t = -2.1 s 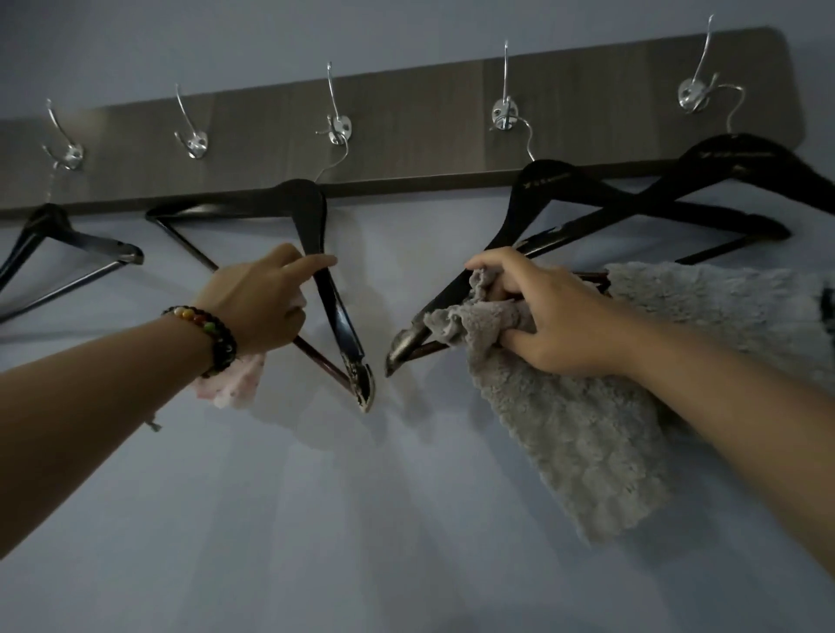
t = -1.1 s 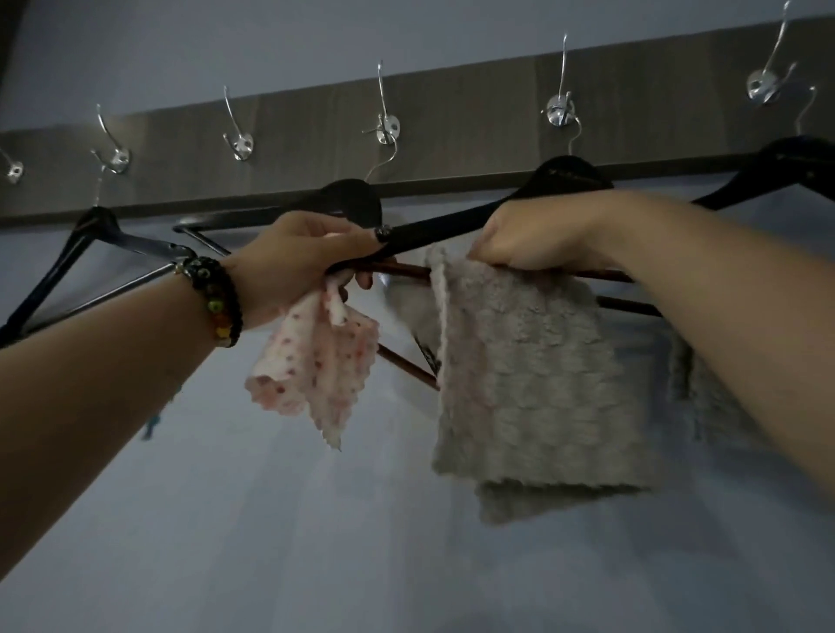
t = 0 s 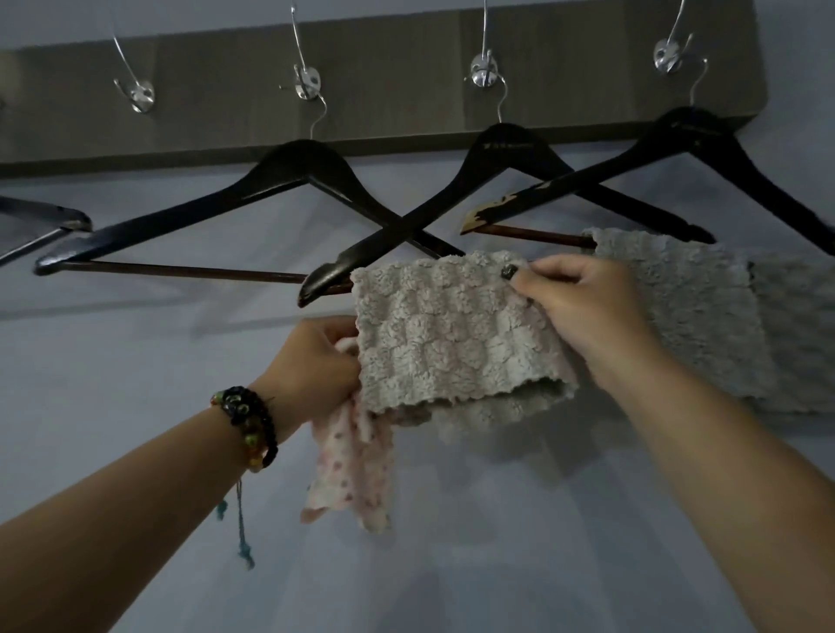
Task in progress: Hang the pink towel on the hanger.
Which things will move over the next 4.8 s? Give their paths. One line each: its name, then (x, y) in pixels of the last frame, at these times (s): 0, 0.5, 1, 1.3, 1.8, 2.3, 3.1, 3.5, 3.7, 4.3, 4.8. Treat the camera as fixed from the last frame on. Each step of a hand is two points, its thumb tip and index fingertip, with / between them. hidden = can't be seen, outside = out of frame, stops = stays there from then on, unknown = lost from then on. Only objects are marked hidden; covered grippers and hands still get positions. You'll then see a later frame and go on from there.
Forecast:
pink speckled cloth: (350, 457) (358, 440) (368, 422) (350, 408) (343, 412) (313, 370) (311, 352) (427, 469) (505, 611) outside hidden
gray textured towel: (454, 333) (439, 334) (432, 332) (441, 320) (402, 328) (371, 303) (534, 335) (553, 369) stops
black wooden hanger with logo: (506, 151) (506, 151) (506, 158) (504, 157) (497, 154) (490, 151) (470, 155) (477, 159) (477, 159) hidden hidden
left hand: (394, 353)/(404, 341) (372, 320)/(399, 339) (391, 316)/(401, 316) (380, 309)/(388, 320) (340, 267)/(365, 293) (316, 223)/(355, 246) (293, 220)/(316, 240) (383, 322)/(411, 326) (423, 399)/(460, 407) outside unknown
right hand: (508, 271)/(510, 277) (467, 286)/(478, 244) (493, 353)/(467, 285) (518, 277)/(481, 265) (448, 399)/(439, 295) (413, 287)/(380, 252) (502, 418)/(522, 314) (541, 474)/(551, 398) outside/(549, 581) outside outside

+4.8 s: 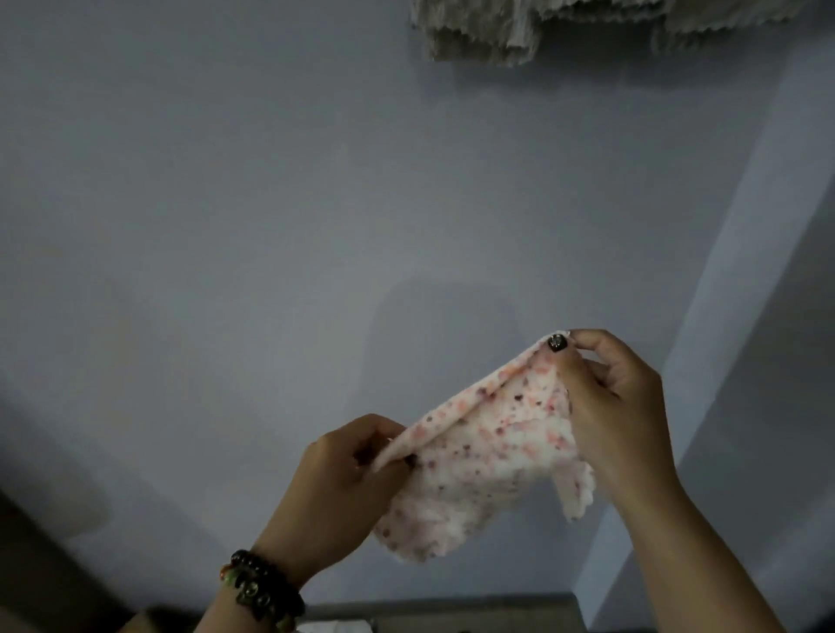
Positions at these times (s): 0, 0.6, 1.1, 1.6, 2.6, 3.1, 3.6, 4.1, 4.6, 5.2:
pink speckled cloth: (485, 450) outside outside outside (625, 620) outside outside outside (581, 513) (539, 493)
left hand: (405, 459)/(418, 452) (288, 571)/(309, 595) (489, 613)/(501, 616) outside (577, 507)/(591, 503) (541, 537)/(564, 529) (543, 570)/(523, 532) (507, 573)/(492, 560) (462, 470)/(479, 447) (435, 359)/(436, 319)
right hand: (560, 339)/(551, 358) (524, 585)/(532, 540) outside/(503, 601) (699, 525)/(702, 559) (700, 626)/(631, 559) (632, 610)/(617, 621) (595, 614)/(611, 587) (578, 626)/(572, 620) (583, 440)/(599, 410) (546, 362)/(607, 354)

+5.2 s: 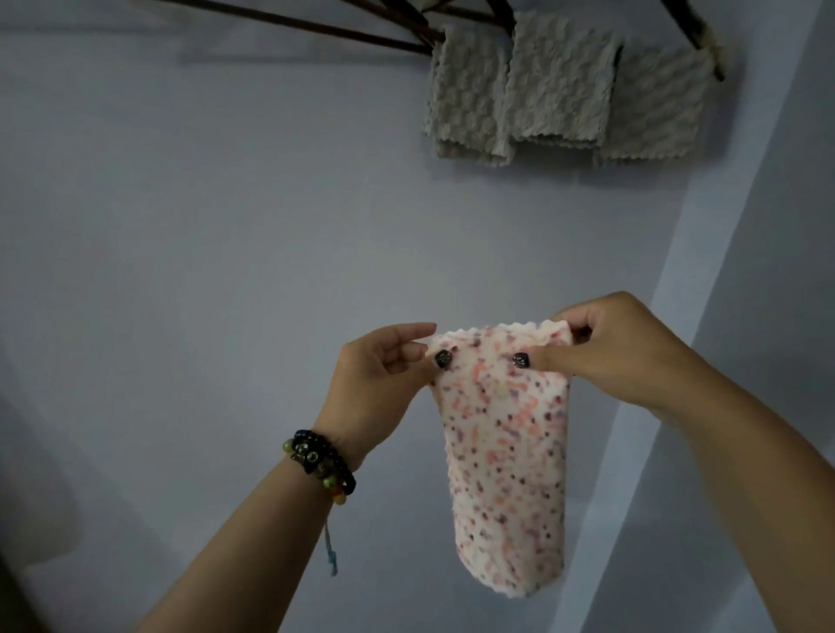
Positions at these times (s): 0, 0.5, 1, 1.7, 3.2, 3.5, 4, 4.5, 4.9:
pink speckled cloth: (505, 450) (407, 308) (439, 122) (509, 6) (532, 69) (507, 73) (498, 60) (505, 67) (514, 59)
left hand: (438, 359)/(439, 334) (409, 252)/(414, 257) (434, 39)/(444, 52) outside (498, 90)/(502, 89) (477, 78)/(489, 58) (476, 23)/(495, 7) (477, 21)/(495, 16) outside/(506, 11)
right hand: (511, 361)/(550, 361) (498, 263)/(486, 272) (475, 161)/(500, 98) (501, 2)/outside (523, 20)/(520, 16) (518, 41)/(512, 13) (518, 73)/(510, 4) (531, 90)/(515, 49) outside

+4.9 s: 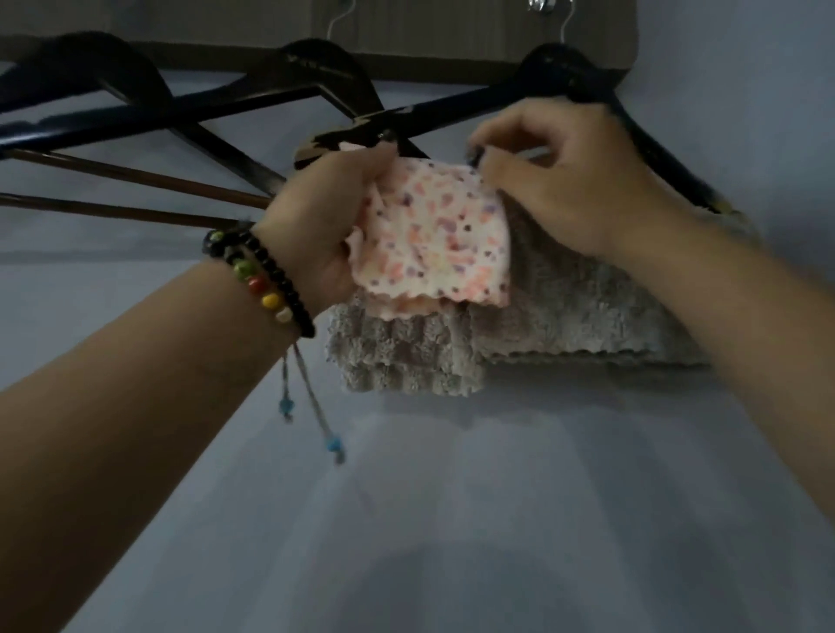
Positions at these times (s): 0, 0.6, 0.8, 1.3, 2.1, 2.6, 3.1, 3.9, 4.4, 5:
pink speckled cloth: (431, 238) (445, 273) (431, 269) (331, 175) (331, 175) (331, 175) hidden hidden hidden hidden
left hand: (394, 161)/(418, 179) (439, 272)/(428, 254) (436, 293)/(419, 276) (320, 376)/(332, 361) unknown
right hand: (476, 150)/(468, 148) (471, 243)/(475, 193) (476, 281)/(476, 199) (454, 429)/(460, 303) unknown

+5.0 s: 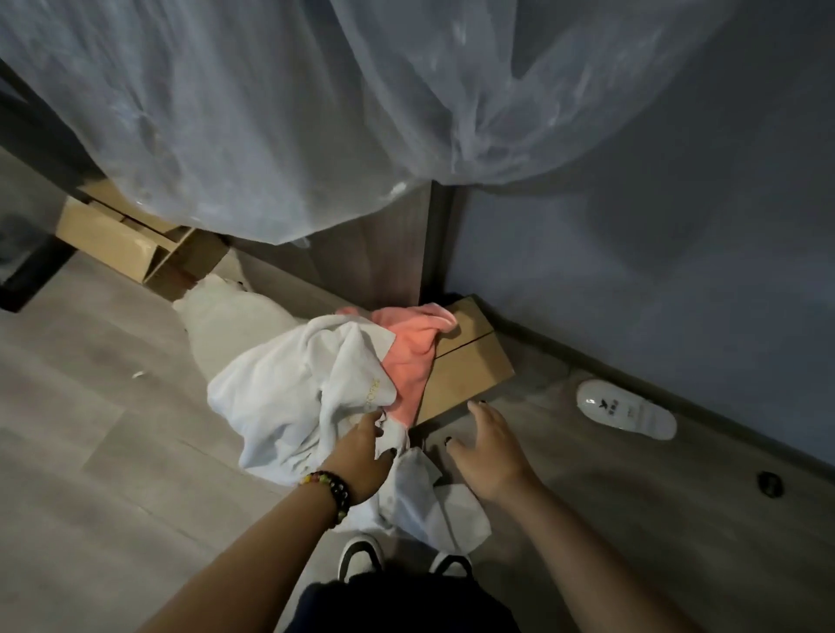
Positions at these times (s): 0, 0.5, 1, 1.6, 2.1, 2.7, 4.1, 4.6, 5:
coral pink towel: (411, 350) (411, 354) (419, 356) (478, 466) (442, 627) hidden hidden hidden hidden
left hand: (392, 449)/(377, 411) (408, 415)/(395, 409) (412, 396)/(409, 406) (463, 295)/(479, 307) unknown
right hand: (449, 434)/(471, 392) (441, 408)/(453, 379) (455, 430)/(467, 402) (571, 407)/(572, 330) unknown

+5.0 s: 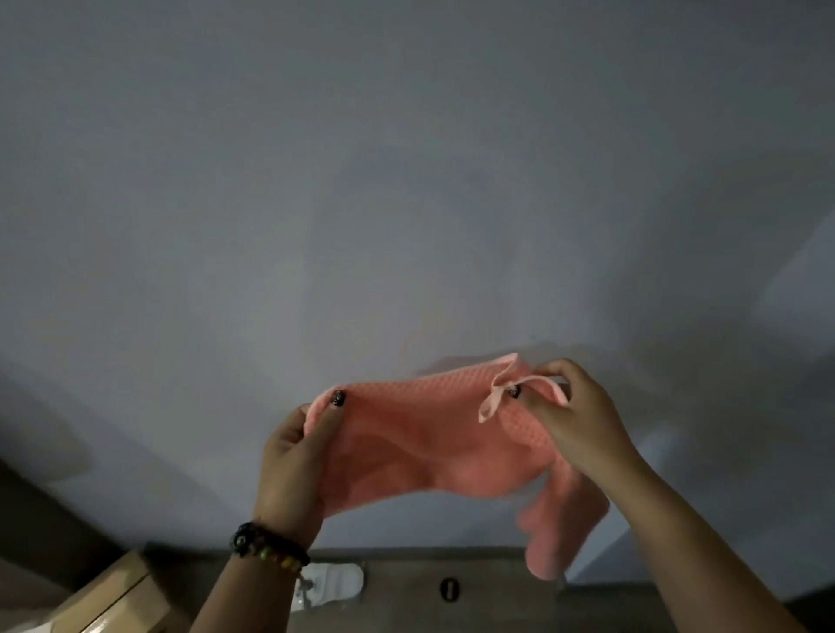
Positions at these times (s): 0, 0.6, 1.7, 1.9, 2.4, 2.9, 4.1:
coral pink towel: (450, 441) (501, 497) (509, 474) (501, 455) (501, 420) (499, 435) (520, 458)
left hand: (347, 404)/(350, 415) (480, 399)/(472, 416) (455, 365)/(444, 354) (459, 365)/(455, 345) (478, 341)/(476, 295) (456, 356)/(474, 347) (500, 383)/(477, 313)
right hand: (513, 390)/(526, 382) (527, 407)/(513, 403) (537, 407)/(507, 377) (504, 392)/(514, 391) (527, 341)/(513, 324) (517, 353)/(521, 346) (519, 361)/(516, 329)

